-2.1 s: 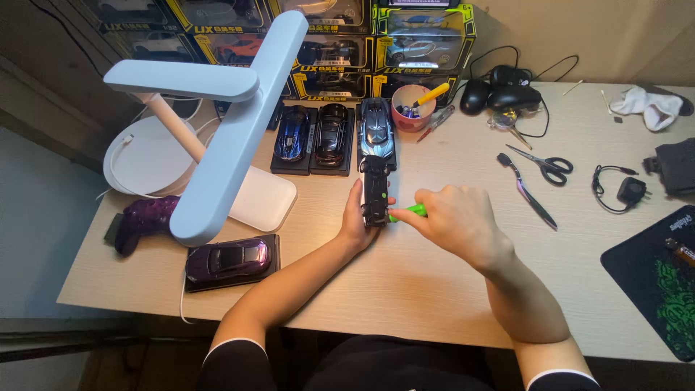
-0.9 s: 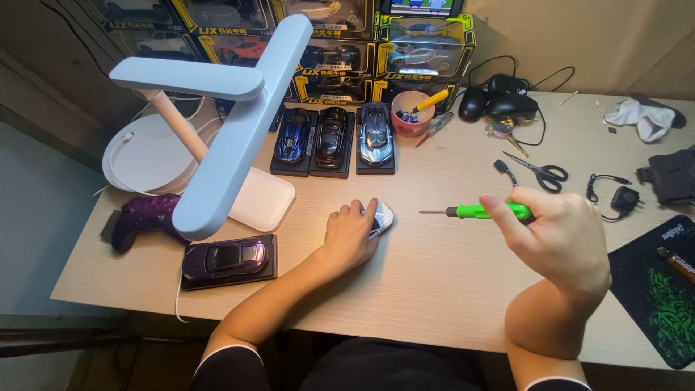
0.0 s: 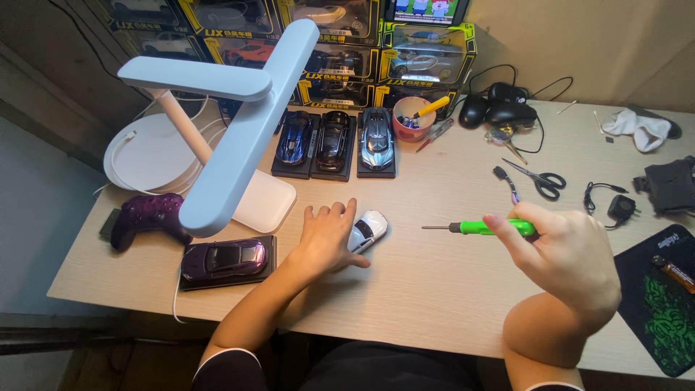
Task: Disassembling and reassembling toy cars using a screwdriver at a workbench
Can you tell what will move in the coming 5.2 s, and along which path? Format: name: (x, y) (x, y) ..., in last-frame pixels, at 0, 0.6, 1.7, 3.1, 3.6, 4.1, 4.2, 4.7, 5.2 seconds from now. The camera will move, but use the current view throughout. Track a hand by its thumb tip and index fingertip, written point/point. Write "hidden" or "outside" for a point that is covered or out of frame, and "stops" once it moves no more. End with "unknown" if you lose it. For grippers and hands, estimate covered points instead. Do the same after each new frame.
white toy car: (363, 234) (372, 227) (420, 189) (467, 168) (474, 171) stops
green-handled screwdriver: (480, 227) (481, 224) (522, 210) (543, 157) (528, 170) (520, 182) (514, 185) (494, 195) (488, 193)
left hand: (369, 269)/(351, 204) (371, 266)/(349, 217) (381, 257)/(364, 217) (480, 167)/(456, 150) (468, 173)/(436, 139) (352, 141)/(315, 118) (358, 147)/(318, 121) (339, 135)/(312, 117) (349, 150)/(323, 127)
right hand: (491, 221)/(514, 232) (492, 220)/(512, 227) (536, 209)/(550, 205) (558, 159)/(560, 160) (541, 175)/(542, 172) (526, 188)/(533, 183) (520, 197)/(525, 194) (491, 211)/(501, 206) (477, 209)/(493, 204)

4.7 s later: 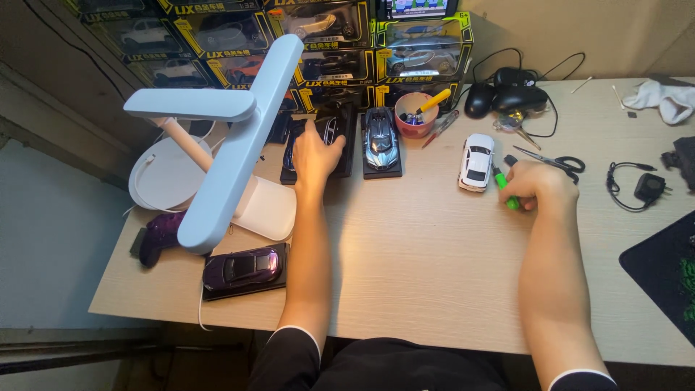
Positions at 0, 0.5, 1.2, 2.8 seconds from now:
purple toy car on black display base: (245, 270) (245, 270) (245, 270) (413, 200)
black toy car on black display base: (335, 138) (340, 148) stops
left hand: (339, 138)/(312, 124) (353, 152)/(325, 132) (342, 254)/(321, 201) (397, 206)/(416, 212)
right hand: (501, 202)/(512, 196) (488, 200)/(503, 194) (507, 176)/(525, 172) (479, 200)/(484, 199)

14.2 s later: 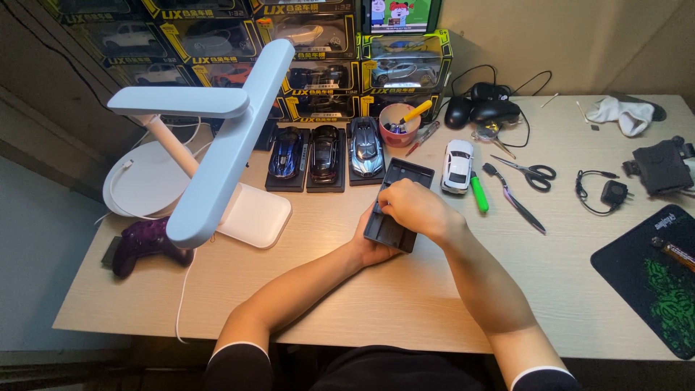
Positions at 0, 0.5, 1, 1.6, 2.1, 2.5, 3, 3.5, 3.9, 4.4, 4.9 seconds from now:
right hand: (382, 208)/(388, 211) (381, 200)/(389, 205) (415, 177)/(419, 181) (406, 192)/(407, 190) (402, 193)/(413, 192) (404, 179)/(411, 191) (406, 187)/(406, 193) (404, 190)/(411, 190) (404, 190)/(405, 192) (405, 193)/(413, 193) (406, 189)/(410, 189)

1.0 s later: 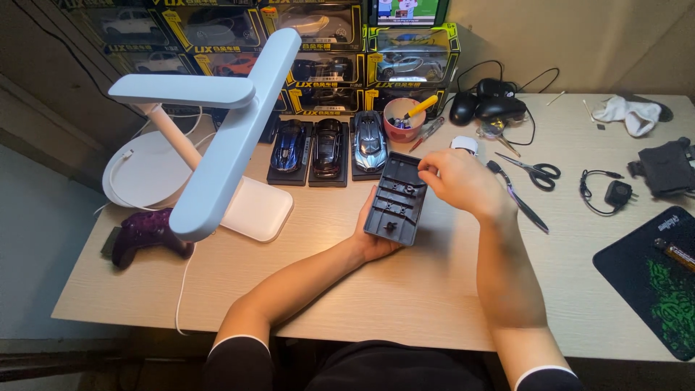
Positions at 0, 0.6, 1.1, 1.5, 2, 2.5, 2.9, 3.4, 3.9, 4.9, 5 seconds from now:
right hand: (419, 173)/(423, 177) (410, 188)/(411, 186) (405, 189)/(416, 188) (409, 175)/(415, 187) (410, 183)/(410, 188) (408, 186)/(415, 186) (408, 186)/(408, 188) (408, 189)/(416, 189) (410, 184)/(414, 185) outside outside

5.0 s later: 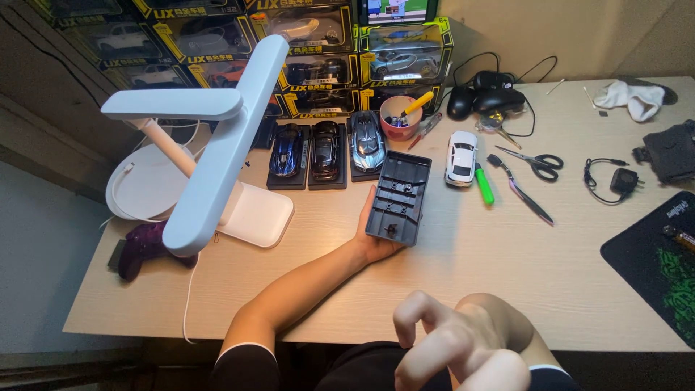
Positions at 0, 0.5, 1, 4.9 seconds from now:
right hand: outside (483, 368)/outside (512, 371)/(496, 390) unknown

